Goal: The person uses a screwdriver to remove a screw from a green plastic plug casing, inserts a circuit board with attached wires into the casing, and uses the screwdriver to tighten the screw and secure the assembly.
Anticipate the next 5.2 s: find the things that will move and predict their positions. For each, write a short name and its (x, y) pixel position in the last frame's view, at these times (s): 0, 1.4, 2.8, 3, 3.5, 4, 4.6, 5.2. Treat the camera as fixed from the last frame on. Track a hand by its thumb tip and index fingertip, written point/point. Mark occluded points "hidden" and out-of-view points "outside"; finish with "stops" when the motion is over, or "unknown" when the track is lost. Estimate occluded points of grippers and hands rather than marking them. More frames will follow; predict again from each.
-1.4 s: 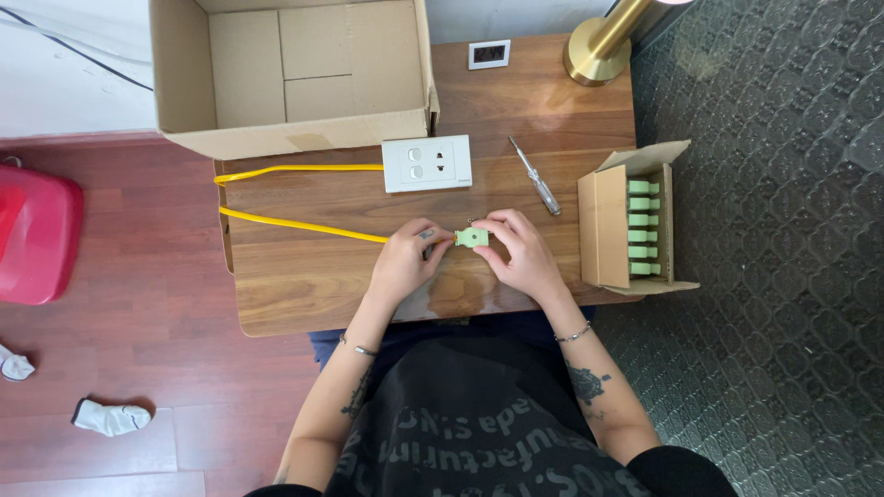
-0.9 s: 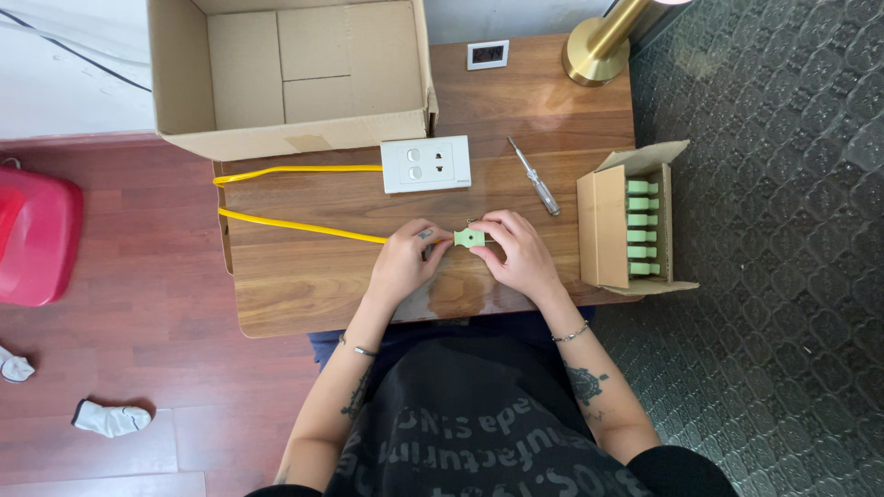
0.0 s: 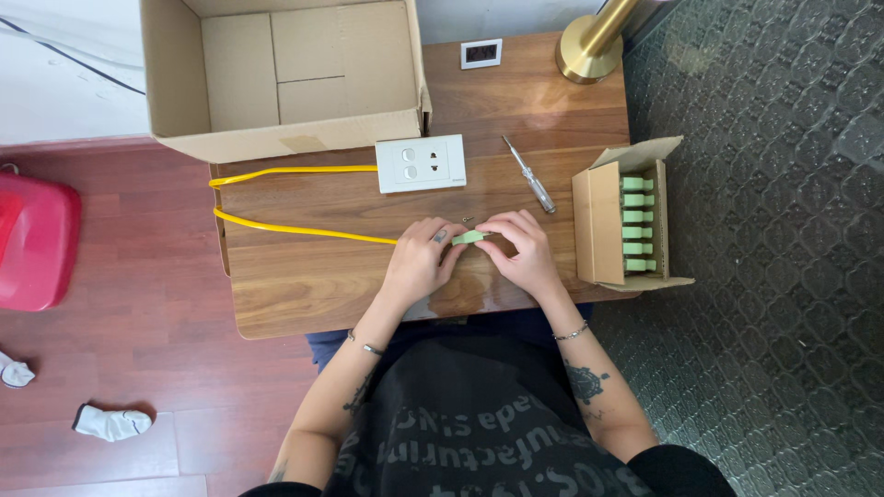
left hand: (463, 245)/(463, 234) (440, 225)/(449, 229) (464, 238)/(464, 236) (465, 239)/(464, 235) (464, 247)/(464, 241) (461, 243)/(466, 241) (464, 241)/(466, 239) (461, 248)/(468, 239)

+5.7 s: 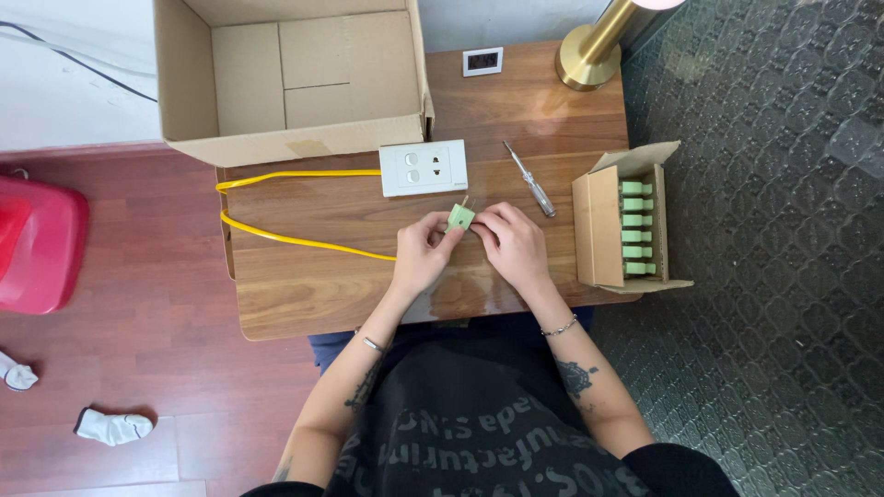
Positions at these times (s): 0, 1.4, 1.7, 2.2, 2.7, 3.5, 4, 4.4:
clear-handled screwdriver: (530, 179) (530, 179) (530, 179) (523, 172) (523, 186) (489, 240) stops
right hand: (475, 223)/(476, 225) (464, 220)/(466, 219) (462, 223)/(467, 215) (511, 200)/(522, 189) (526, 206)/(536, 204) (495, 249)/(494, 244) (493, 248)/(494, 243) (493, 247)/(493, 234)

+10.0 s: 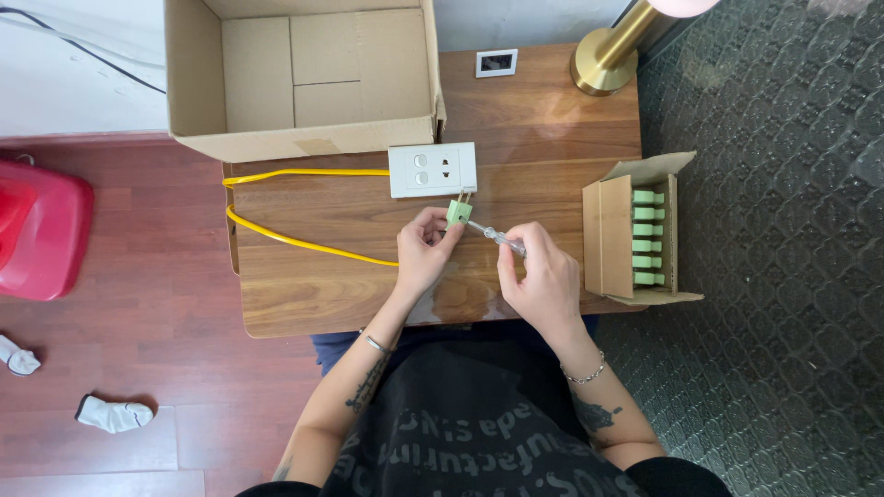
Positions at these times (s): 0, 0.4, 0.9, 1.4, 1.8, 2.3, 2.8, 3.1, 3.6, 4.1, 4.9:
clear-handled screwdriver: (496, 236) (495, 236) (494, 236) (496, 236) (493, 236) (495, 237) (492, 236) (494, 236) (512, 225) (532, 188) (532, 187)
right hand: (502, 246)/(506, 241) (494, 243)/(507, 241) (499, 242)/(508, 244) (503, 247)/(506, 242) (497, 242)/(509, 249) (503, 248)/(505, 243) (494, 242)/(507, 243) (496, 240)/(510, 248) (527, 225)/(528, 233) (533, 204)/(542, 206) (484, 223)/(474, 212)

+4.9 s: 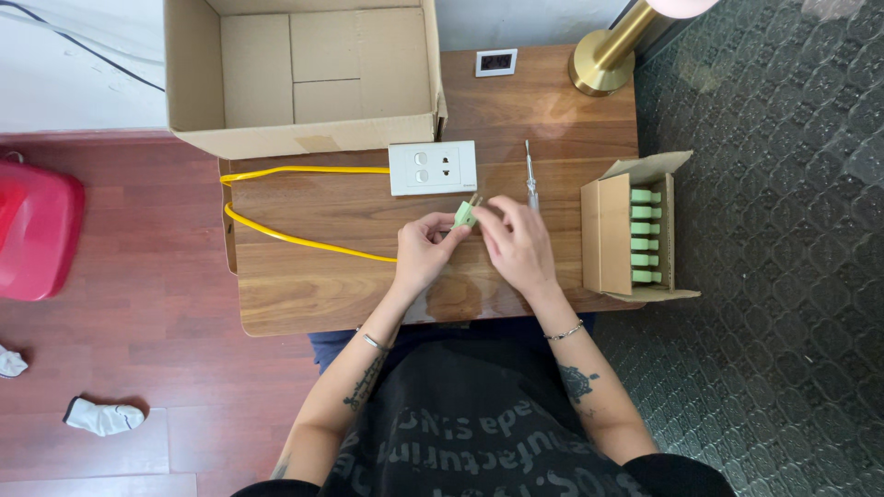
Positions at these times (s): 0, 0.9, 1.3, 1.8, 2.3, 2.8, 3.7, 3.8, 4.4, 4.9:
green plastic plug: (466, 214) (465, 162) (456, 158) stops
yellow cable: (287, 239) (295, 198) (294, 190) stops
left hand: (461, 231)/(459, 222) (439, 205)/(438, 199) (437, 182)/(422, 167) (440, 181)/(425, 155) (439, 180)/(423, 155) (435, 174)/(421, 157) (417, 173)/(414, 155) (418, 173)/(413, 155) (445, 188)/(422, 157) (445, 188)/(423, 157)
right hand: (485, 222)/(475, 210) (451, 168)/(458, 155) (438, 164)/(448, 150) stops

